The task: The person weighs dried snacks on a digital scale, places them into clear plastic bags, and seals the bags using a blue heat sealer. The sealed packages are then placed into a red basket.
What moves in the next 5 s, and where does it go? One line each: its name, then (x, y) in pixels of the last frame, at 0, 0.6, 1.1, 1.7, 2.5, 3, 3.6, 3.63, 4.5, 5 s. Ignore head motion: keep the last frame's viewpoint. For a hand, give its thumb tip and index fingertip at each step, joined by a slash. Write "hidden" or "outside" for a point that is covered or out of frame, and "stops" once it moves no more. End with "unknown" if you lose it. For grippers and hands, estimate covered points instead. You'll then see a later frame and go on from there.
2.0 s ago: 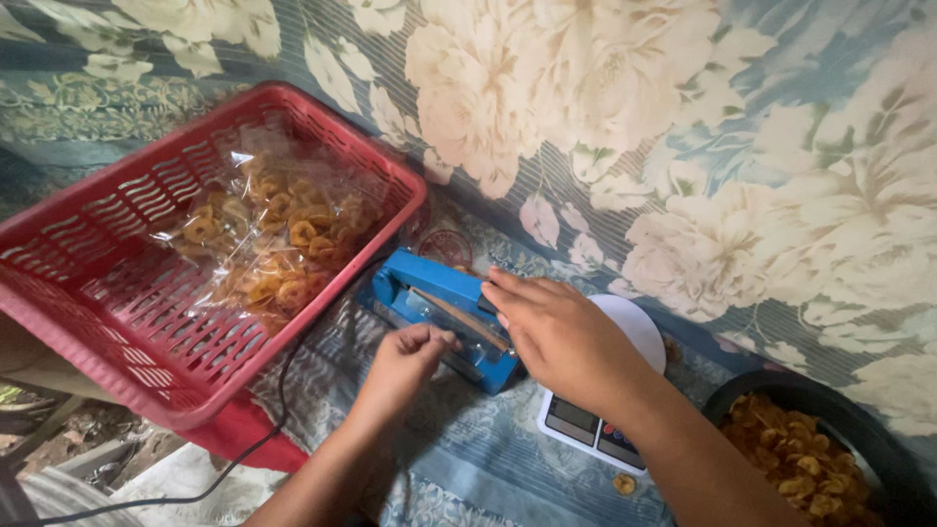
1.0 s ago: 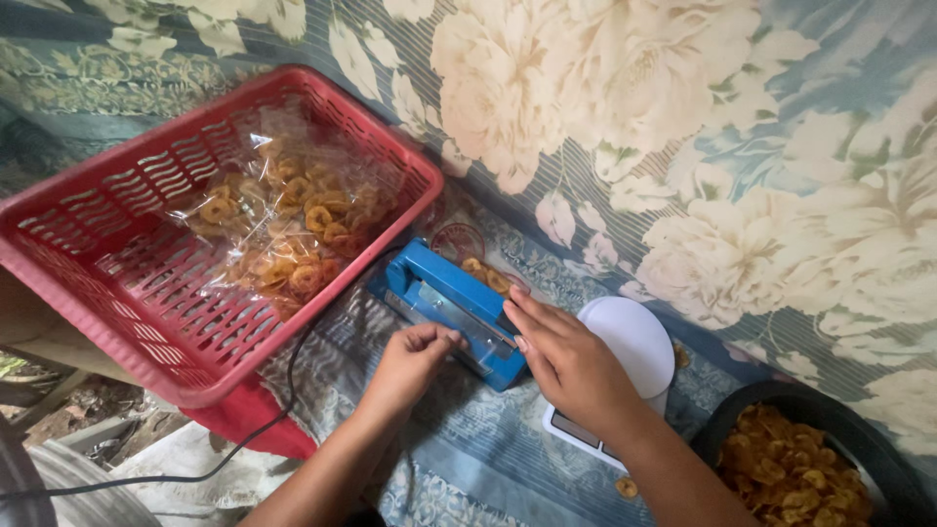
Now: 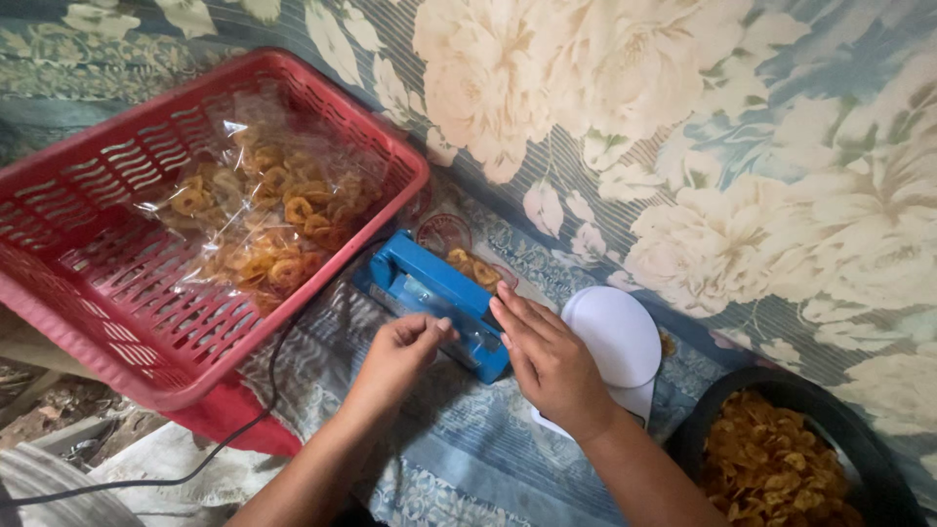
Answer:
clear bag filled with banana chips: (464, 280) (466, 278) (466, 283) (455, 313) (465, 287) (463, 277) (462, 278) (462, 279) (465, 327) (477, 331)
left hand: (445, 325)/(452, 343) (448, 329)/(454, 345) (452, 322)/(459, 333) (451, 320)/(467, 322) (456, 317)/(465, 328) (444, 313)/(456, 330) (456, 319)/(466, 331) (456, 320)/(466, 331) (459, 320)/(467, 327) (463, 302)/(469, 320)
right hand: (507, 335)/(494, 300) (506, 336)/(494, 300) (508, 337)/(496, 299) (505, 316)/(488, 281) (507, 336)/(494, 296) (506, 336)/(492, 298) (505, 340)/(492, 302) (504, 339)/(492, 301) (534, 327)/(527, 282) (532, 340)/(539, 273)

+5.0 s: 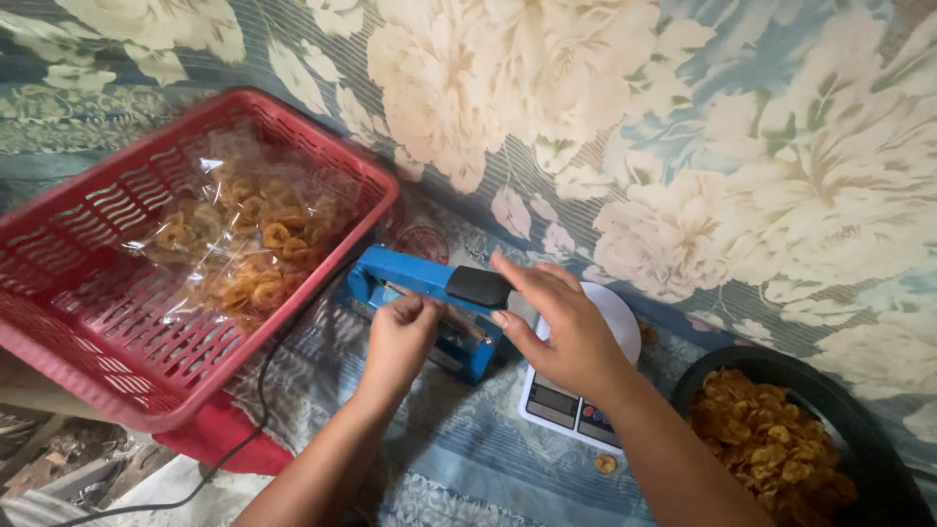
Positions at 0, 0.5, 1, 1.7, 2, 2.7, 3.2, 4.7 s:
clear bag filled with banana chips: (448, 318) (645, 358) (691, 385) (664, 392) (682, 372) (362, 277) stops
clear plastic bag: hidden (524, 299) (524, 299) (524, 299) (524, 299) (524, 307) (587, 320) (807, 349)
left hand: (440, 299)/(448, 317) (641, 328)/(652, 336) (678, 356)/(689, 338) (656, 351)/(669, 357) (656, 345)/(668, 347) (339, 197)/(289, 135) (603, 365)/(635, 324) (762, 316)/(760, 322)
right hand: (495, 319)/(494, 256) (616, 370)/(617, 320) (666, 370)/(647, 349) (655, 372)/(634, 352) (653, 386)/(629, 369) (527, 343)/(523, 338) (580, 324)/(576, 308) (907, 354)/(888, 341)

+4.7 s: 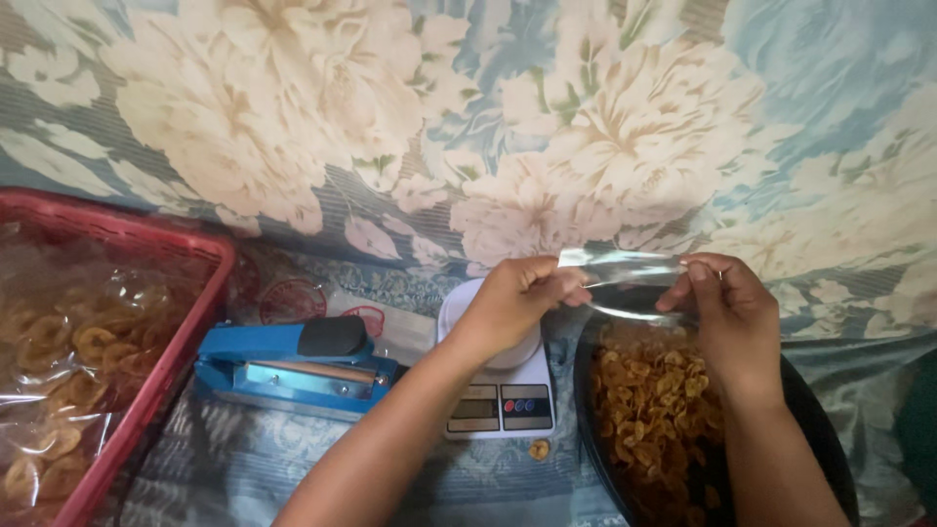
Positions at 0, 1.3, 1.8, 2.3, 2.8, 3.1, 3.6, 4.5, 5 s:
clear plastic bag: (627, 293) (592, 325) (604, 341) (582, 317) (583, 315) (580, 317) (585, 345) (583, 288) (637, 252)
left hand: (574, 282)/(577, 287) (583, 309)/(576, 290) (604, 341)/(593, 322) (566, 329)/(592, 297) (563, 326)/(584, 298) (561, 326)/(591, 295) (574, 354)/(607, 333) (563, 298)/(557, 237) (563, 303)/(568, 300)
right hand: (695, 268)/(681, 261) (623, 300)/(610, 279) (619, 311)/(614, 278) (674, 386)/(668, 360) (665, 398)/(673, 369) (688, 385)/(692, 368) (611, 362)/(592, 343) (605, 285)/(605, 274) (670, 245)/(678, 235)

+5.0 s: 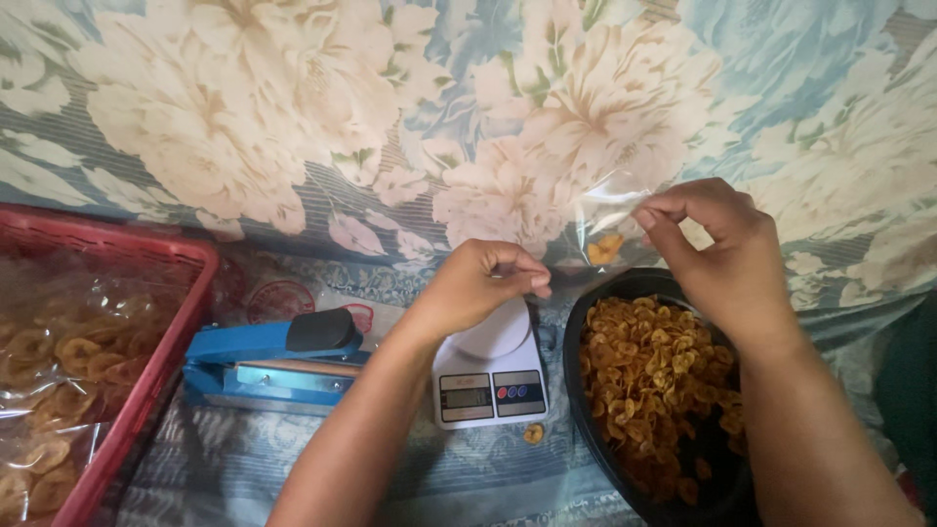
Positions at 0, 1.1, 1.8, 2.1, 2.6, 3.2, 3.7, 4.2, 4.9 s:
clear plastic bag: (608, 222) (555, 274) (543, 292) (549, 299) (515, 298) (539, 296) (544, 294) (509, 285) (519, 285)
banana chip: (605, 249) (548, 302) (535, 318) (529, 326) (517, 335) hidden hidden hidden hidden
banana chip: hidden hidden hidden hidden hidden hidden (576, 282) (508, 430) (535, 350)
left hand: (542, 282)/(547, 279) (559, 276)/(523, 201) (517, 288)/(520, 287) (522, 288)/(533, 282) (532, 265)/(515, 272) (521, 296)/(531, 278) (530, 311)/(535, 283) (499, 285)/(497, 259) (507, 301)/(510, 272)
right hand: (642, 215)/(649, 204) (577, 257)/(581, 252) (558, 329)/(574, 312) (574, 303)/(574, 264) (583, 295)/(579, 270) (613, 359)/(613, 346) (598, 291)/(599, 272) (523, 400)/(521, 390) (544, 356)/(544, 348)

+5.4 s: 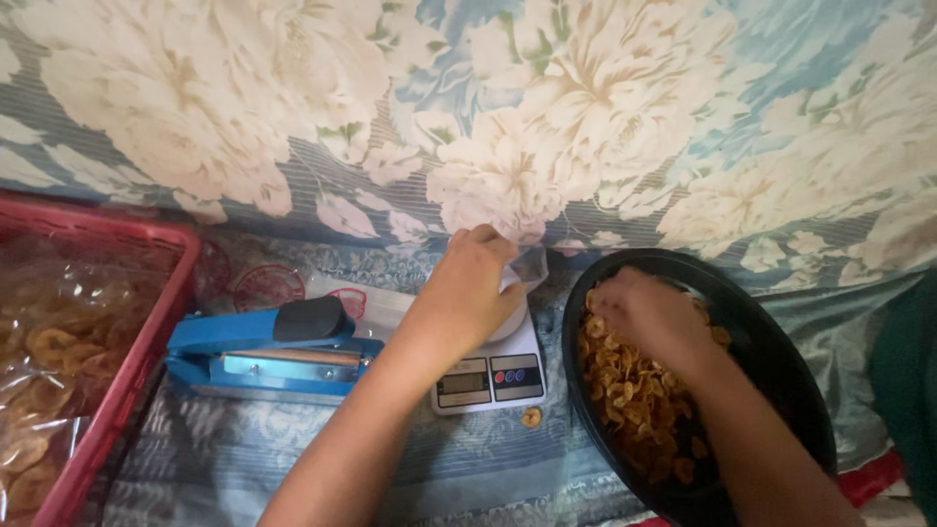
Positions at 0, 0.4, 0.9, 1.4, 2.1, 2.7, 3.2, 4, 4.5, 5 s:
clear plastic bag: (527, 269) (533, 275) (538, 280) (541, 277) (542, 280) (559, 293) (525, 268) (538, 294) (523, 267) (526, 266)
banana chip: hidden hidden hidden hidden hidden (636, 287) (508, 272) hidden hidden hidden
left hand: (518, 289)/(517, 256) (522, 297)/(522, 265) (526, 300)/(528, 271) (525, 301)/(529, 274) (528, 300)/(532, 273) (543, 316)/(542, 295) (518, 279)/(518, 257) (513, 283)/(528, 260) (491, 261)/(505, 236) (492, 262)/(508, 242)
right hand: (601, 310)/(595, 299) (618, 319)/(624, 313) (624, 313)/(632, 296) (619, 294)/(622, 287) (684, 341)/(685, 326) (653, 294)/(647, 269) (676, 275)/(673, 258) (558, 275)/(559, 255) (661, 311)/(658, 288) (667, 352)/(668, 333)

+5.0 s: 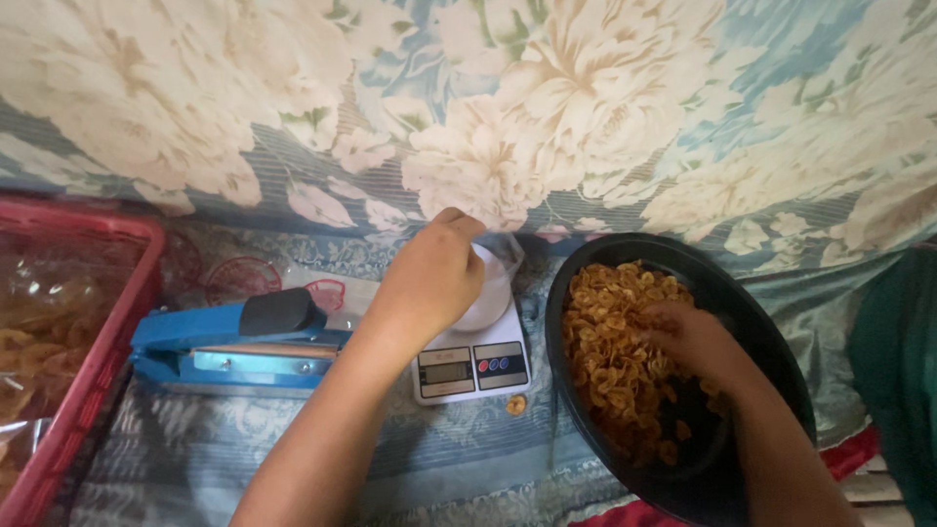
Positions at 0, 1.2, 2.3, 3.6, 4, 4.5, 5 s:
clear plastic bag: (501, 259) (509, 268) (492, 265) (510, 275) (517, 286) (502, 276) (515, 280)
left hand: (465, 256)/(482, 235) (480, 272)/(484, 261) (458, 266)/(475, 242) (480, 275)/(491, 252) (488, 285)/(498, 269) (473, 278)/(484, 256) (488, 280)/(495, 269)
right hand: (647, 340)/(648, 321) (643, 313)/(639, 307) (653, 323)/(659, 320) (654, 317)/(645, 289) (588, 286)/(586, 265) (627, 309)/(616, 288) (605, 265)/(607, 251)

